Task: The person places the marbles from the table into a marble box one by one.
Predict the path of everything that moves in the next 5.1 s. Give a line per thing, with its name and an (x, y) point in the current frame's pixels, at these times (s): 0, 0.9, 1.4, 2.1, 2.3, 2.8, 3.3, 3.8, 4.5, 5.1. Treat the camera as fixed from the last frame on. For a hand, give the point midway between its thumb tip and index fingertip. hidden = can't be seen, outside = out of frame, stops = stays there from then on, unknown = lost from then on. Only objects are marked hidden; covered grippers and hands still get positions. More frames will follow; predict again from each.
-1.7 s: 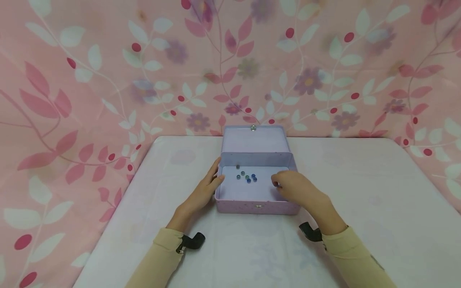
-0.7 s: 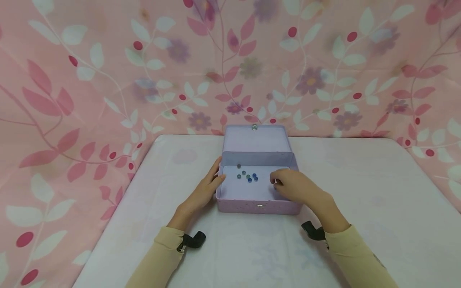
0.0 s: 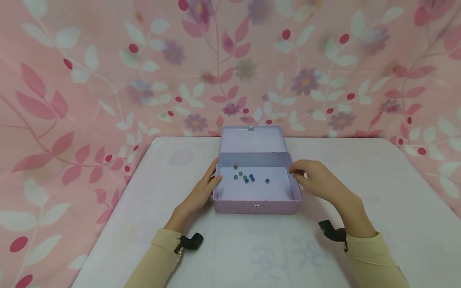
blue glass marble: (319, 194) (319, 194) (319, 194) hidden hidden hidden (314, 176) (305, 170) (294, 171) (285, 174)
right hand: (292, 176) (307, 179) (311, 185) (320, 196) (319, 197) (319, 191) (311, 180) (303, 172) (293, 173) (282, 177)

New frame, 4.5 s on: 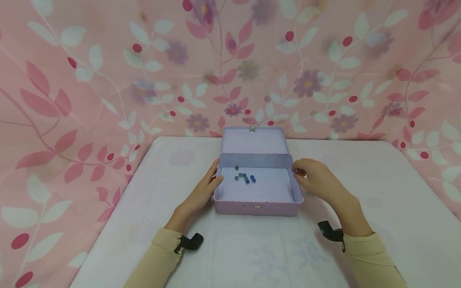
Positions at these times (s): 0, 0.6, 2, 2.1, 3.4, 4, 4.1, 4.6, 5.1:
blue glass marble: (296, 172) (287, 176) (276, 185) (276, 185) (250, 186) stops
right hand: (294, 175) (284, 179) (276, 189) (276, 189) (275, 186) (286, 177) (290, 175) (307, 172) (312, 188)

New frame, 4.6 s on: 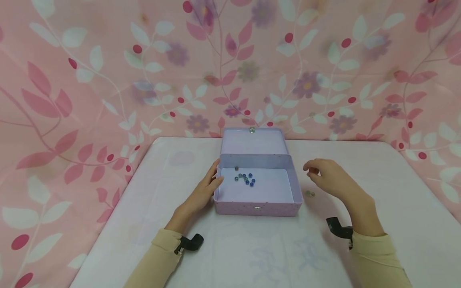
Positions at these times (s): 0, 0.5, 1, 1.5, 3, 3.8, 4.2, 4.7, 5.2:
amber glass marble: (313, 194) (313, 194) (312, 191) (311, 191) (294, 171) (278, 179) (275, 184) (273, 186) hidden
right hand: (307, 173) (311, 188) (312, 194) (311, 194) (292, 173) (276, 182) (273, 187) stops

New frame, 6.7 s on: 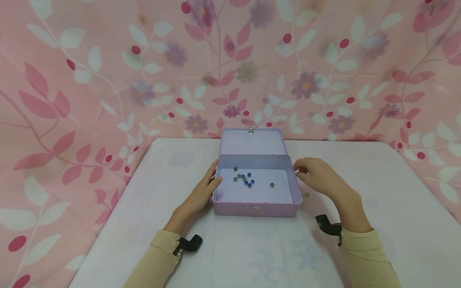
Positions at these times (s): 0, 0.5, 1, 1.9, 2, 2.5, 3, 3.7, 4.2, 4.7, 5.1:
green glass marble: (307, 194) (307, 194) hidden hidden hidden hidden (297, 172) (283, 172) (277, 177) (272, 182) (272, 185)
right hand: (296, 173) (301, 188) (300, 192) (307, 197) (306, 197) (303, 186) (296, 173) (280, 175) (274, 180) (270, 185) (272, 188)

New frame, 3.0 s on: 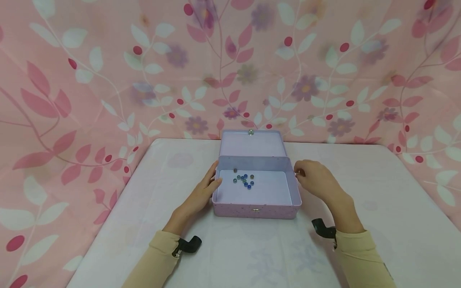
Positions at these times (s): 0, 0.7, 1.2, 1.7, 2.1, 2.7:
green glass marble: (297, 174) (283, 173) (277, 179) (273, 183) (272, 187) hidden
right hand: (296, 175) (280, 177) (274, 182) (270, 187) (272, 190) (273, 190)

